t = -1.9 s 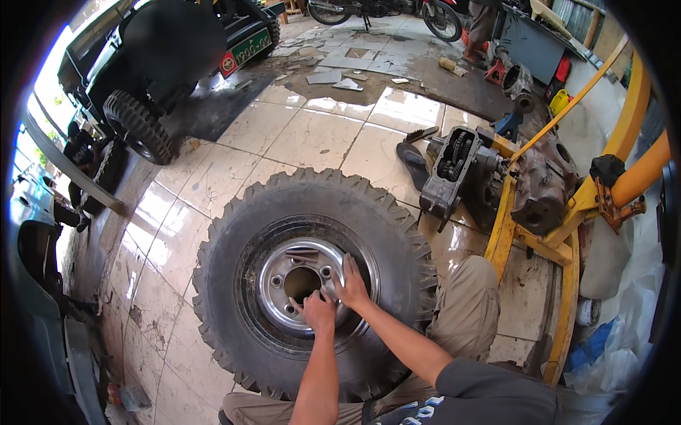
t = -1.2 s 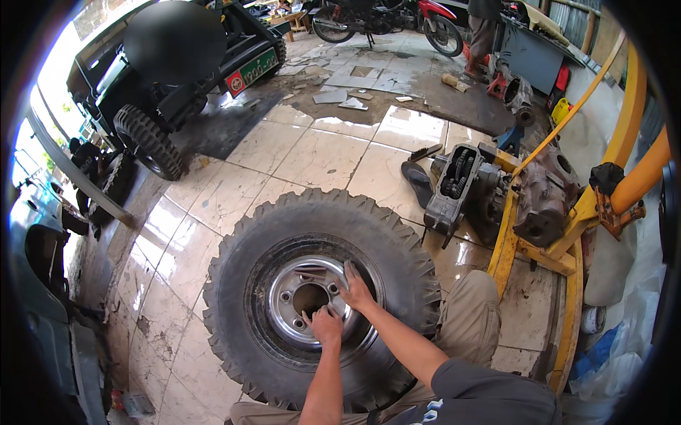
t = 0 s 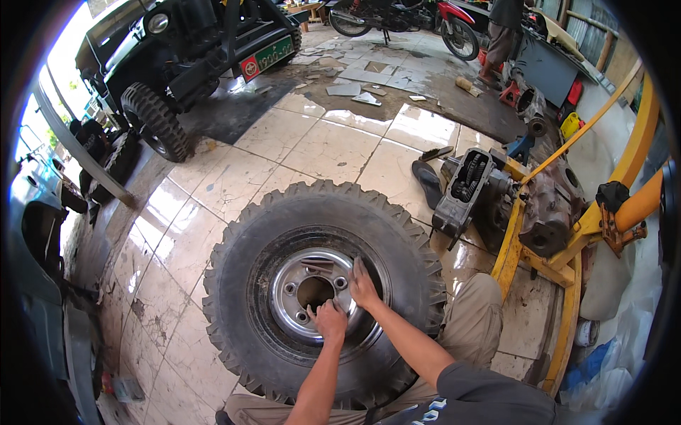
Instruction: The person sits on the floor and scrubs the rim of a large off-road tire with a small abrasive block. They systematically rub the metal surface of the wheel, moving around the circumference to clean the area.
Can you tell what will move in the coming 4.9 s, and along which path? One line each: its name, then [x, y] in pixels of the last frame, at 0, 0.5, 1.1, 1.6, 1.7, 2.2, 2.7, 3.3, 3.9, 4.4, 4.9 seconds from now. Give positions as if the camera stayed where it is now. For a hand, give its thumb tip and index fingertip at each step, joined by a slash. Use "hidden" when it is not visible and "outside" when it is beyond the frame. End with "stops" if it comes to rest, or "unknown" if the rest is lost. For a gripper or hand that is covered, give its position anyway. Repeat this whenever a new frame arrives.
grey sandpaper piece: [355, 273] [354, 290] [354, 273] [356, 270] [358, 285] [359, 286] [358, 285] [347, 272] [361, 288] [357, 285] [349, 272]
small folded grey sandpaper: [337, 304] [334, 305] [338, 304] [340, 303] [338, 304] [338, 303] [302, 314] hidden hidden hidden hidden
left hand: [334, 303]/[332, 306] [333, 306]/[329, 306] [335, 302]/[332, 304] [336, 301]/[334, 305] [334, 302]/[332, 305] [334, 301]/[331, 303] [304, 310]/[293, 303] [289, 313]/[272, 306] stops
right hand: [347, 276]/[358, 261] [345, 292]/[359, 274] [345, 279]/[357, 262] [349, 275]/[358, 262] [346, 288]/[359, 274] [344, 287]/[358, 271] [341, 287]/[361, 272] [339, 276]/[356, 258] [352, 281]/[359, 266] [342, 289]/[362, 272] [342, 278]/[355, 262]

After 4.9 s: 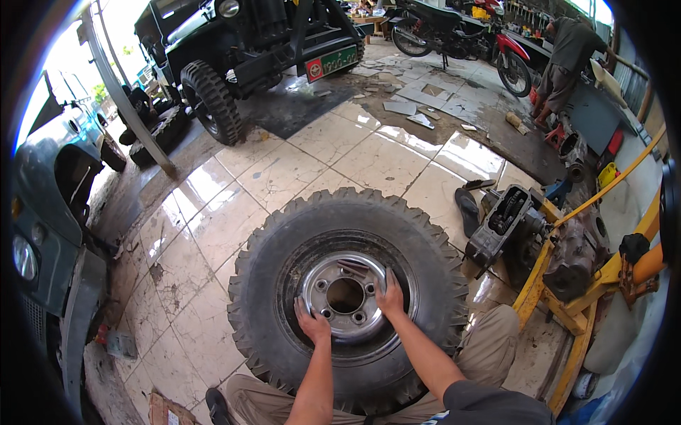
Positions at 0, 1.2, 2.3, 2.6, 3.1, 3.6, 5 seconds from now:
grey sandpaper piece: [384, 282] [393, 279] [406, 264] [441, 272] [439, 282] [439, 274] [393, 297]
small folded grey sandpaper: hidden hidden [311, 316] [326, 315] [355, 312] [382, 308] [358, 303]
left hand: [315, 310]/[302, 299] [316, 305]/[302, 295] [311, 317]/[311, 312] [362, 329]/[349, 309] [386, 309]/[373, 279] [375, 321]/[386, 305] [360, 306]/[355, 297]
right hand: [376, 285]/[392, 273] [381, 281]/[394, 268] [412, 250]/[408, 254] [450, 255]/[441, 254] [456, 267]/[444, 268] [457, 259]/[441, 257] [389, 303]/[392, 290]

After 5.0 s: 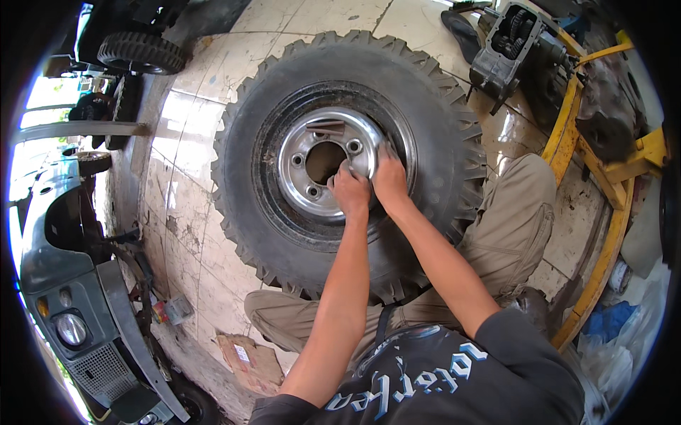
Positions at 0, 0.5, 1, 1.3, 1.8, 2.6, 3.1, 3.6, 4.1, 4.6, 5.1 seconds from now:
grey sandpaper piece: [385, 150] [385, 157] [379, 139] [386, 165] [383, 174] [383, 151] [383, 150] [379, 150] [369, 134] [373, 141] [367, 130]
small folded grey sandpaper: [348, 167] [353, 173] [350, 170] [351, 169] [345, 174] [340, 175] [342, 186] [339, 182] [352, 176] stops
left hand: [350, 170]/[344, 161] [349, 172]/[343, 164] [350, 170]/[344, 163] [350, 172]/[343, 164] [345, 172]/[343, 165] [342, 168]/[339, 174] [343, 176]/[342, 182] [340, 173]/[339, 179] [349, 169]/[345, 174] stops
right hand: [382, 159]/[383, 142] [383, 166]/[383, 146] [382, 155]/[379, 134] [382, 172]/[384, 154] [370, 178]/[385, 164] [378, 153]/[384, 145] [370, 153]/[381, 149] [374, 152]/[377, 135] [364, 139]/[366, 123] [366, 141]/[367, 124] [362, 135]/[363, 120]

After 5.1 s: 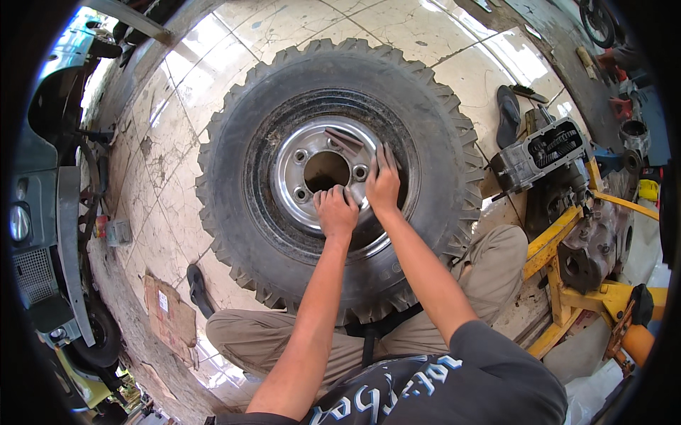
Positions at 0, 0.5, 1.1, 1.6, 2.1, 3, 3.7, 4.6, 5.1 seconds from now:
grey sandpaper piece: [380, 160] [381, 171] [376, 157] [380, 162] [384, 162] [398, 196] [466, 172] [457, 173] [459, 176]
small folded grey sandpaper: [347, 194] [346, 196] [346, 195] [347, 195] [346, 195] [338, 194] [347, 204] [366, 194] [361, 213]
left hand: [347, 189]/[341, 190] [345, 189]/[340, 191] [347, 190]/[342, 192] [347, 189]/[342, 191] [346, 189]/[341, 191] [344, 189]/[337, 186] [357, 212]/[354, 204] [368, 203]/[344, 171] [361, 218]/[345, 180]
right hand: [374, 163]/[381, 148] [373, 171]/[378, 155] [371, 165]/[372, 147] [375, 168]/[377, 149] [377, 164]/[383, 151] [400, 187]/[397, 189] [457, 164]/[460, 159] stops

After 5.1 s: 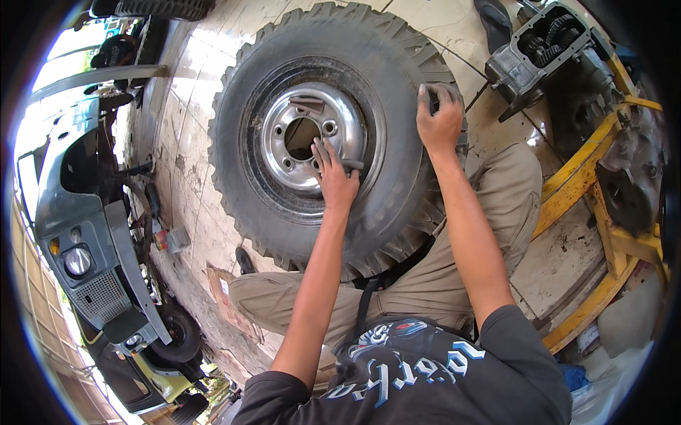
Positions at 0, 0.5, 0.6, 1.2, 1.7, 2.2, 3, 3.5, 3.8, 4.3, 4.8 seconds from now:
small folded grey sandpaper: [352, 166] [353, 159] [338, 168] [363, 149] [362, 142] [364, 144] [363, 131] [366, 133] [357, 172] [362, 131] [354, 179]
left hand: [355, 170]/[324, 139] [352, 162]/[335, 151] [349, 169]/[332, 159] [358, 156]/[329, 138] [361, 153]/[327, 130] [362, 152]/[322, 132] [362, 141]/[323, 124] [365, 141]/[327, 123] [355, 173]/[321, 152] [361, 140]/[323, 122] [350, 185]/[316, 156]

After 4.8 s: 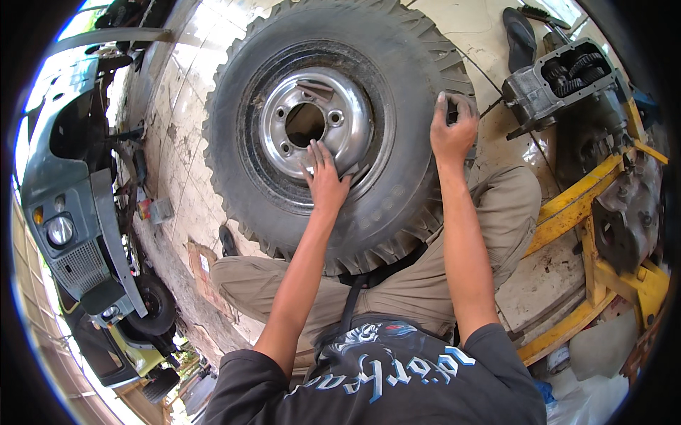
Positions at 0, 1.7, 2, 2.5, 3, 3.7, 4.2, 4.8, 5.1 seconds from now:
small folded grey sandpaper: [352, 172] [373, 131] [374, 134] [371, 125] [370, 125] [368, 139] [364, 158] [333, 188] [333, 186]
left hand: [348, 178]/[317, 144] [369, 142]/[334, 119] [370, 141]/[334, 120] [370, 135]/[329, 118] [370, 133]/[329, 114] [366, 146]/[330, 120] [363, 155]/[328, 130] [331, 189]/[307, 155] [333, 186]/[317, 149]

